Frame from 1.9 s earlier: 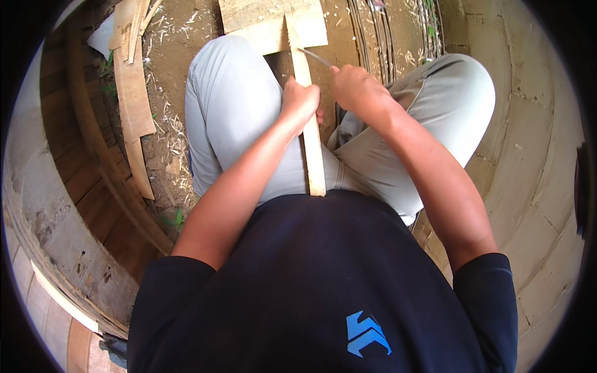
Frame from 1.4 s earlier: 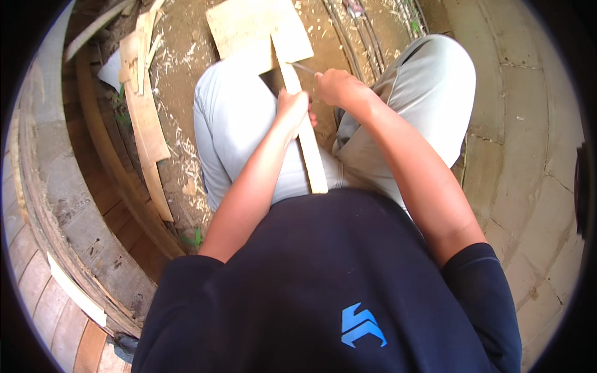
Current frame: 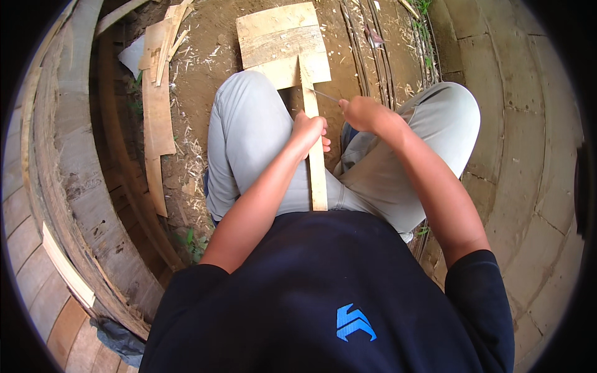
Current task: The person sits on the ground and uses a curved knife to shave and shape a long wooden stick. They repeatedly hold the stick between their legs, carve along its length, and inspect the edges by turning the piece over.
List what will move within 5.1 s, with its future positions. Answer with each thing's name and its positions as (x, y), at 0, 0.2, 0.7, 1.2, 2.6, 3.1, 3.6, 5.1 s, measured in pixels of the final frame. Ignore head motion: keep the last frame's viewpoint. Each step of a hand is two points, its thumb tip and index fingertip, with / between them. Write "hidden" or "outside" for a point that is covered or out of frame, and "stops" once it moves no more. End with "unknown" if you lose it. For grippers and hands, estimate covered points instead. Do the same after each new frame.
long pointed wooden stick: (314, 133) (316, 134) (315, 137) (314, 132) (308, 117) (310, 119) (310, 118) (338, 52)
curved knife with wooden handle: (337, 101) (335, 100) (321, 97) (337, 107) (352, 22) stops
left hand: (324, 124)/(320, 119) (324, 124)/(322, 123) (323, 124)/(319, 121) (324, 123)/(320, 117) (320, 109)/(317, 106) (323, 111)/(320, 108) (323, 110)/(320, 107) (330, 41)/(341, 42)
right hand: (343, 103)/(352, 113) (342, 107)/(352, 118) (337, 110)/(344, 127) (340, 97)/(358, 115) unknown

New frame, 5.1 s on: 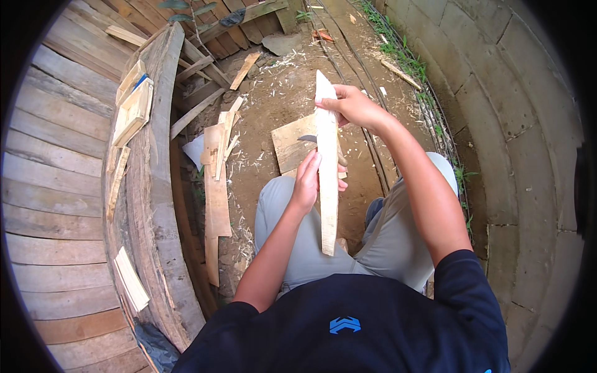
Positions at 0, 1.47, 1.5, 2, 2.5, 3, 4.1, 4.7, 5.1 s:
long pointed wooden stick: (327, 160) (284, 121) (283, 122) (285, 124) (288, 125) (291, 125) (298, 139) stops
left hand: (320, 154)/(332, 151) (241, 120)/(246, 116) (240, 121)/(245, 118) (239, 128)/(244, 126) (242, 129)/(245, 128) (240, 130)/(246, 129) (250, 135)/(253, 135) (250, 136)/(255, 135) (250, 141)/(254, 141)
right hand: (318, 103)/(320, 103) (310, 143)/(304, 125) (310, 142)/(304, 124) (313, 143)/(306, 126) (315, 143)/(308, 126) (319, 141)/(310, 127) (309, 158)/(303, 143) (315, 155)/(309, 145) (316, 156)/(309, 143)

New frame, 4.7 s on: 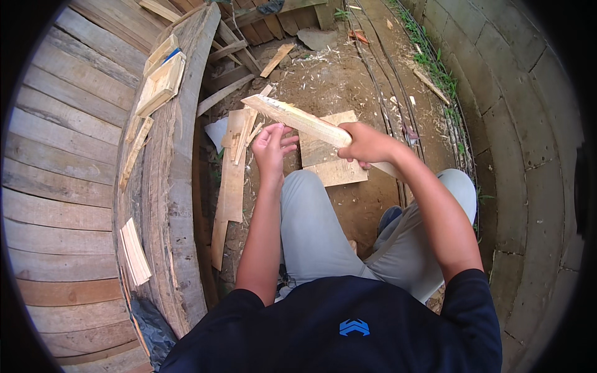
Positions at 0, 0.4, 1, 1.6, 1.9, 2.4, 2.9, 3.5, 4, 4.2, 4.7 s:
long pointed wooden stick: (328, 133) (328, 137) (325, 139) (332, 139) (332, 142) (324, 127) (329, 126) (329, 126) (335, 133) (335, 132) (340, 131)
left hand: (279, 125)/(284, 125) (278, 130)/(282, 130) (279, 133)/(281, 131) (281, 130)/(284, 129) (280, 131)/(282, 130) (286, 134)/(287, 124) (286, 137)/(290, 129) (286, 136)/(289, 128) (296, 141)/(295, 132) stops
right hand: (342, 154)/(337, 142) (344, 155)/(338, 141) (341, 155)/(337, 140) (345, 159)/(341, 147) (340, 160)/(337, 150) (348, 145)/(342, 128) (353, 139)/(346, 125) (354, 139)/(346, 125) (355, 148)/(353, 131) stops

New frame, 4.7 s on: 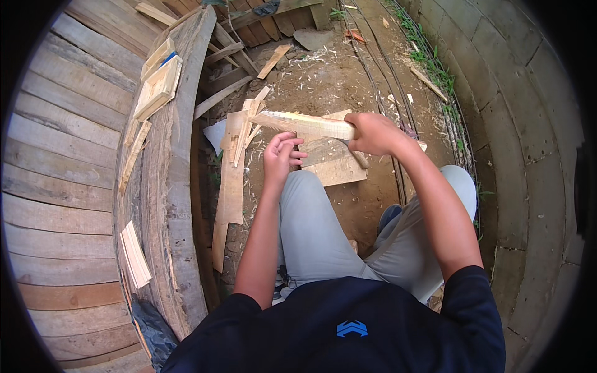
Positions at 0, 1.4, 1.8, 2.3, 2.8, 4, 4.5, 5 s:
long pointed wooden stick: (338, 130) (328, 132) (331, 130) (333, 139) (323, 149) (318, 144) (331, 135) (353, 111)
left hand: (289, 142)/(293, 135) (294, 133)/(302, 130) (302, 134)/(307, 129) (262, 128)/(263, 125) (241, 116)/(252, 115) (245, 115)/(251, 113) (254, 126)/(265, 122) (344, 181)/(347, 179)
right hand: (355, 145)/(352, 128) (329, 139)/(324, 134) (323, 138)/(324, 137) (325, 149)/(329, 149) (321, 163)/(319, 159) (324, 160)/(320, 154) (321, 141)/(319, 140) (352, 110)/(336, 110)

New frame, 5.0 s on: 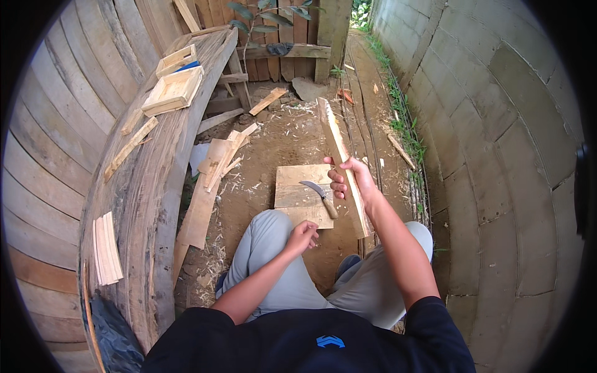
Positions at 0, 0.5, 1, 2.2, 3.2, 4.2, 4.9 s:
long pointed wooden stick: (344, 166) (408, 133) (435, 145) (292, 202) (314, 248) (325, 268) (326, 268)
curved knife with wooden handle: (322, 194) (322, 194) (322, 194) (322, 194) (335, 190) (346, 234) (340, 233)
left hand: (316, 226)/(319, 225) (322, 234)/(322, 231) (322, 235)/(323, 232) (292, 185)/(298, 192) (315, 229)/(316, 237) (332, 248)/(331, 254) (330, 248)/(325, 252)
right hand: (345, 165)/(330, 162) (400, 138)/(389, 131) (429, 152)/(424, 147) (326, 197)/(334, 199) (338, 196)/(348, 199) (352, 235)/(365, 242) (345, 237)/(361, 242)

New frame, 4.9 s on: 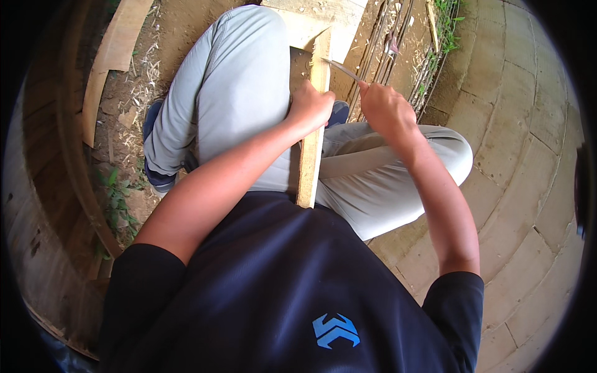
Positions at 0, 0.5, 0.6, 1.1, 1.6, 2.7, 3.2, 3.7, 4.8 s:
curved knife with wooden handle: (356, 79) (353, 78) (352, 78) (352, 79) (353, 81) (353, 85) (355, 86) (350, 85) (351, 91)
left hand: (332, 93)/(319, 94) (329, 96)/(314, 92) (327, 97)/(311, 92) (331, 94)/(323, 97) (330, 95)/(318, 95) (329, 96)/(323, 101) (327, 104)/(324, 103) (326, 103)/(320, 106) (328, 113)/(314, 108)
right hand: (362, 88)/(377, 105) (360, 86)/(366, 104) (358, 88)/(366, 103) (358, 83)/(367, 102) (359, 86)/(368, 103) (359, 93)/(364, 106) (362, 91)/(370, 110) (353, 94)/(362, 110) (355, 100)/(365, 118)

